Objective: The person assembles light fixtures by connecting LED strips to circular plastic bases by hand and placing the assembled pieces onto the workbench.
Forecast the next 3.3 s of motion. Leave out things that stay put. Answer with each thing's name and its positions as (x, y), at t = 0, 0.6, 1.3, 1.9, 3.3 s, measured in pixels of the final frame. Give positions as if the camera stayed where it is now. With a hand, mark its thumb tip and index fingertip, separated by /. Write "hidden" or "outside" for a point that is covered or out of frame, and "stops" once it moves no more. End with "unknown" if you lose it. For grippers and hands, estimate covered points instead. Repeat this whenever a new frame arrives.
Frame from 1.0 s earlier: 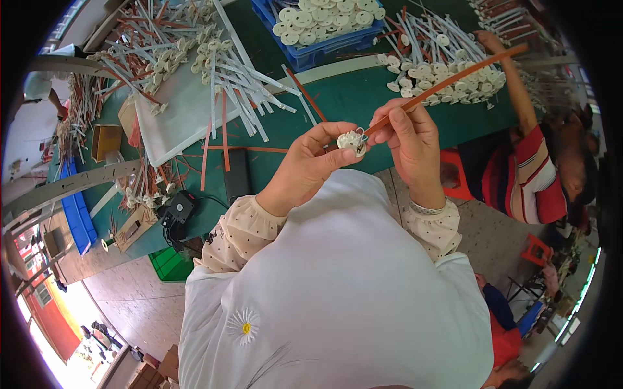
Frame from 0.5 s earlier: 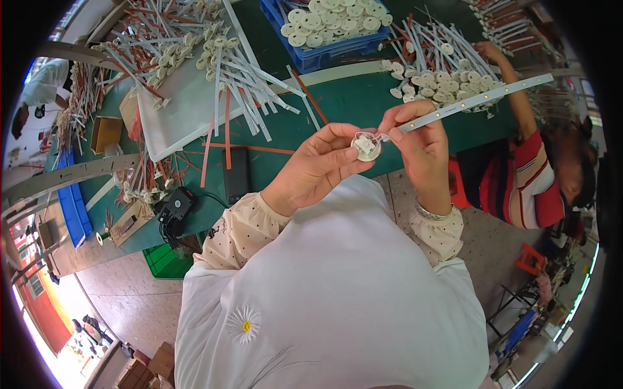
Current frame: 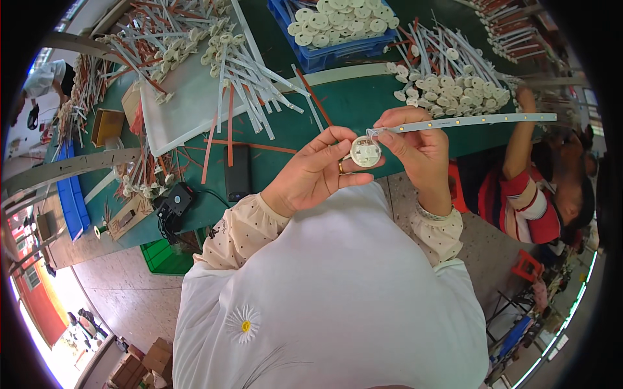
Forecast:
white circular plastic base: (365, 152) (353, 136) (340, 128) (335, 129) (293, 88)
white LED strip with orange backing: (465, 121) (466, 122) (451, 103) (447, 89) (260, 3)
left hand: (337, 135)/(358, 135) (352, 155)/(351, 123) (340, 147)/(340, 113) (337, 148)/(332, 110) (282, 98)/(287, 92)
right hand: (384, 139)/(384, 125) (387, 125)/(388, 113) (371, 130)/(370, 115) (360, 118)/(356, 116) (310, 94)/(304, 77)

